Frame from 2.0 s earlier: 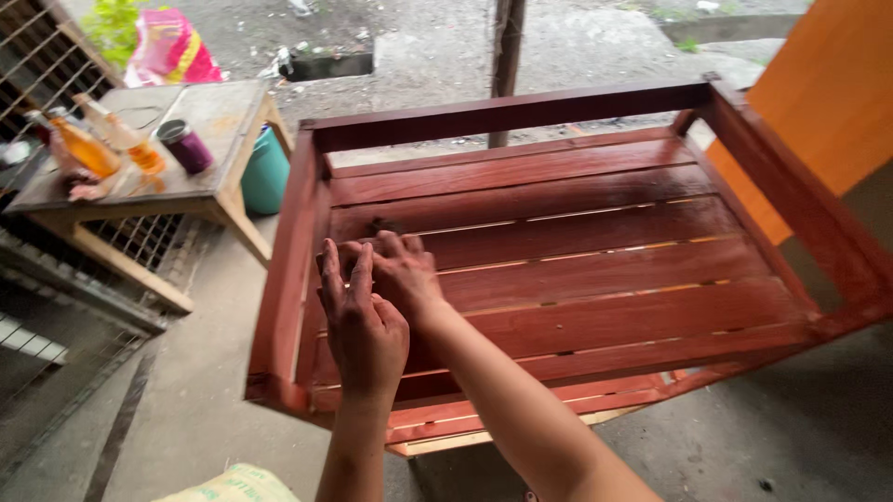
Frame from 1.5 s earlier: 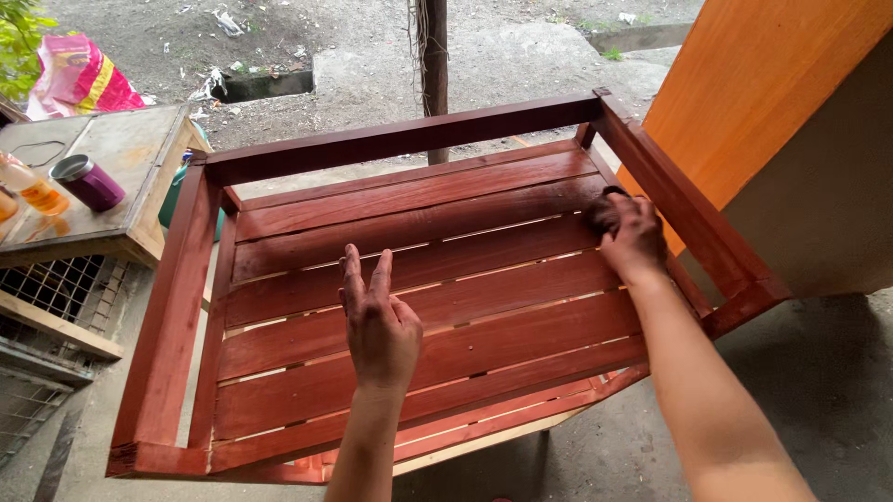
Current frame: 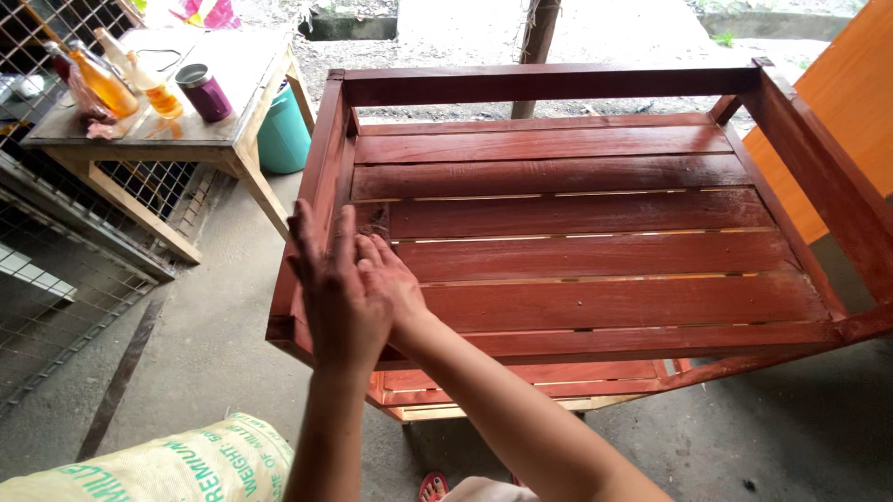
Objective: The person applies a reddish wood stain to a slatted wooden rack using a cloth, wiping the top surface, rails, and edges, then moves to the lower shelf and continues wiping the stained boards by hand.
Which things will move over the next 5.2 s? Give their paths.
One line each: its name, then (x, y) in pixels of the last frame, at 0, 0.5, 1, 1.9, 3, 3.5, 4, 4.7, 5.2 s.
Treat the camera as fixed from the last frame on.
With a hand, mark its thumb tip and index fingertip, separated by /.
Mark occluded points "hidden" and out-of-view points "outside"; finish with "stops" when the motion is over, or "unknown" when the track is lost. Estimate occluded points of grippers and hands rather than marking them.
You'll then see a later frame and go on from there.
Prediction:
dark brown staining cloth: (373, 231) (667, 260) (757, 265) (786, 360) (851, 392) (776, 389) (755, 397) (759, 396) (831, 422)
left hand: (363, 255)/(347, 208) (509, 271)/(513, 216) (576, 309)/(586, 256) (716, 344)/(741, 319) (739, 297)/(733, 303) (732, 309)/(734, 293) (713, 305)/(717, 288) (743, 334)/(737, 318) (737, 337)/(716, 327)
right hand: (345, 284)/(344, 247) (667, 291)/(677, 243) (748, 286)/(774, 240) (751, 392)/(782, 349) outside (826, 388)/(852, 383) (803, 392)/(832, 392) (796, 393)/(832, 390) (849, 429)/(886, 401)

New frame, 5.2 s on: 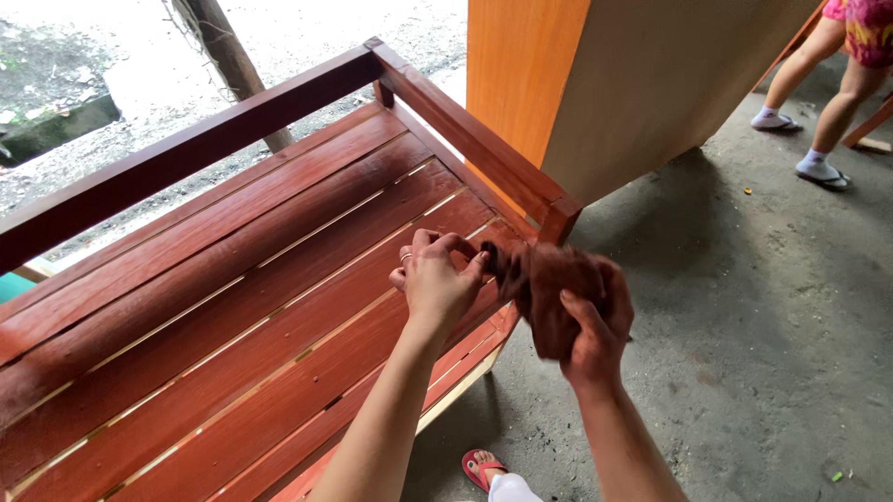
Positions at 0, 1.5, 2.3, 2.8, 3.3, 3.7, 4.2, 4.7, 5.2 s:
dark brown staining cloth: (558, 293) (124, 416) (392, 263) (483, 187) (384, 208) (430, 244) (333, 229) (249, 263) (224, 222)
left hand: (487, 258)/(473, 258) (22, 451)/outside (257, 370)/(243, 350) (297, 354)/(279, 334) (328, 348)/(301, 322) (324, 268)/(297, 250) (259, 267)/(239, 252) (195, 256)/(147, 228) (177, 211)/(139, 188)
right hand: (569, 292)/(580, 254) outside/(34, 461) (416, 276)/(383, 259) (486, 204)/(473, 173) (386, 226)/(394, 189) (430, 255)/(455, 216) (337, 250)/(334, 213) (255, 275)/(234, 234) (227, 231)/(205, 189)

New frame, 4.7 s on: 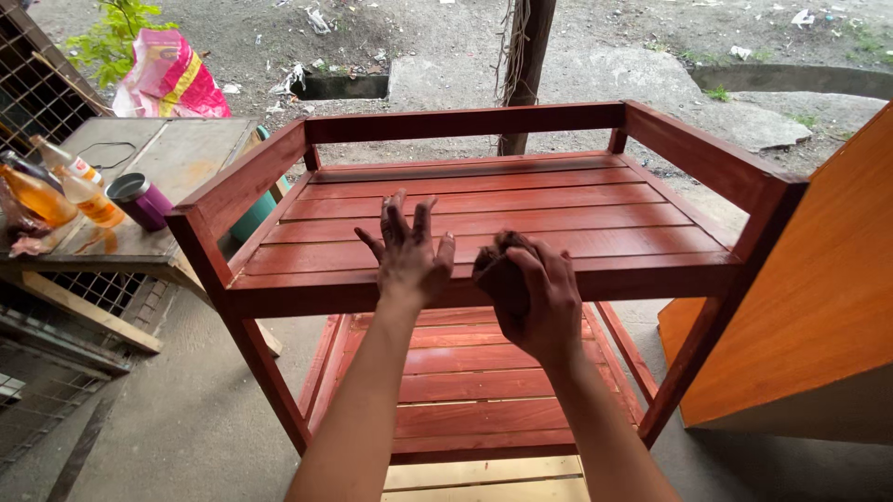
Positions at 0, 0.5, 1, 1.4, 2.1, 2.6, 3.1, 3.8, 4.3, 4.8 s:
dark brown staining cloth: (505, 276) (494, 228) (504, 192) (504, 174) (515, 150) (376, 132) (342, 171) (489, 160) (611, 152) (642, 155)
left hand: (448, 239)/(430, 200) (448, 194)/(431, 164) (463, 184)/(446, 158) (466, 173)/(452, 152) (452, 138)/(448, 123) (329, 121)/(331, 111) (322, 157)/(319, 144) (417, 157)/(419, 142) (473, 163)/(473, 146) (482, 177)/(480, 161)
right hand: (498, 287)/(515, 249) (488, 235)/(500, 197) (501, 207)/(509, 169) (498, 189)/(510, 153) (508, 162)/(518, 131) (383, 144)/(377, 119) (344, 192)/(336, 158) (476, 165)/(491, 154) (599, 158)/(609, 141) (632, 146)/(654, 133)

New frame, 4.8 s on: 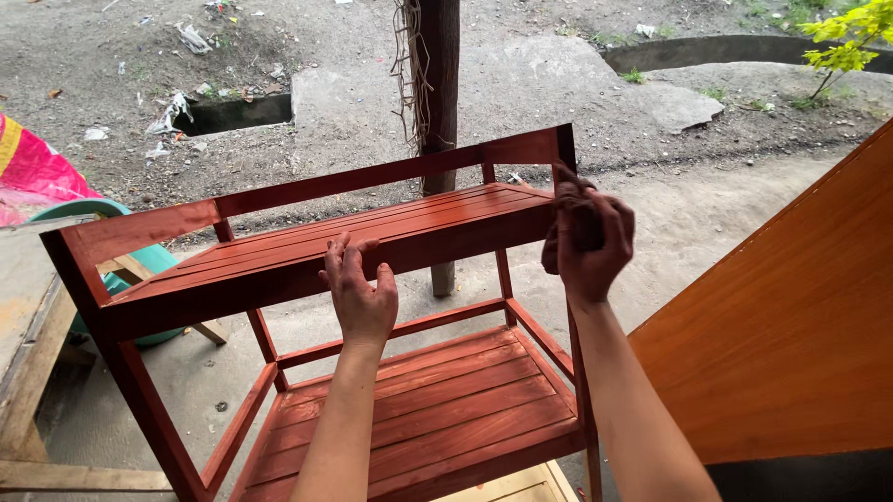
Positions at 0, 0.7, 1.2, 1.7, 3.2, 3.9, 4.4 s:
dark brown staining cloth: (575, 223) (494, 221) (213, 276) (96, 297) (603, 155) (573, 242) (582, 404)
left hand: (383, 268)/(376, 247) (313, 285)/(303, 266) (120, 357)/(106, 337) (27, 381)/(12, 363) (444, 261)/(437, 238) (491, 322)/(487, 299) (503, 426)/(496, 404)
right hand: (561, 211)/(585, 194) (457, 227)/(480, 208) (173, 313)/(173, 280) (83, 337)/(51, 317) (584, 132)/(614, 121) (560, 258)/(564, 238) (576, 413)/(576, 396)

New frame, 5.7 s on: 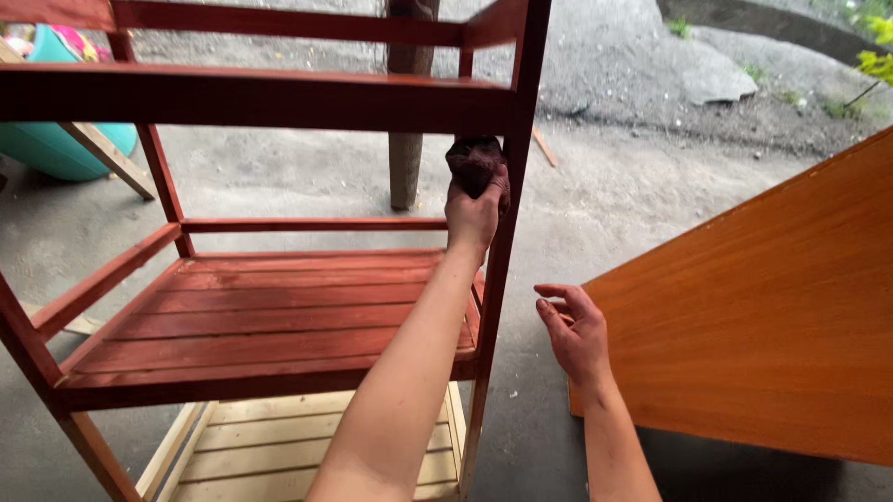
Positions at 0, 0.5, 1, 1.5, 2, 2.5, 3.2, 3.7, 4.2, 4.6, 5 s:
dark brown staining cloth: (476, 165) (468, 273) (465, 295) (532, 270) (516, 174) (485, 361) (494, 360) (413, 366) (167, 382) (67, 406) (105, 386)
left hand: (501, 172)/(487, 166) (487, 278)/(476, 258) (489, 303)/(474, 284) (508, 240)/(530, 236) (425, 278)/(422, 264) (420, 335)/(418, 321) (352, 366)/(354, 350) (189, 415)/(168, 391) outside outside outside
right hand: (541, 304)/(539, 290) (532, 312)/(530, 300) (541, 325)/(539, 314) (521, 272)/(546, 225) (494, 189)/(515, 161) (475, 359)/(488, 347) (480, 363)/(515, 340) (393, 375)/(420, 355) (133, 400)/(159, 366) (50, 435)/(55, 390) (109, 409)/(88, 410)

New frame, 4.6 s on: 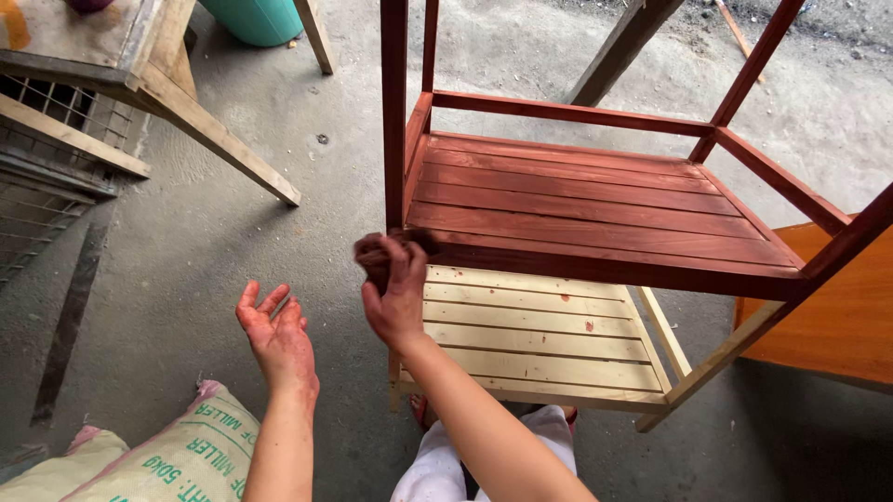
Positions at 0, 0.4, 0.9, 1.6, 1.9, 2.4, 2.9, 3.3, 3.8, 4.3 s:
dark brown staining cloth: (386, 257) (399, 246) (613, 276) (836, 327) (668, 266) (428, 178) outside (415, 158) (443, 224) outside
left hand: (290, 304)/(253, 282) (321, 284)/(293, 256) (497, 270)/(482, 244) (675, 289)/(668, 264) (622, 237)/(620, 226) (378, 140)/(421, 162) (332, 124)/(338, 116) (333, 155)/(342, 146) (341, 148)/(347, 143) (343, 119)/(342, 112)
right hand: (370, 280)/(383, 240) (401, 267)/(388, 265) (613, 297)/(599, 288) (812, 339)/(844, 318) (688, 288)/(708, 235) (411, 198)/(437, 134) outside (391, 189)/(392, 152) (420, 212)/(438, 196) outside

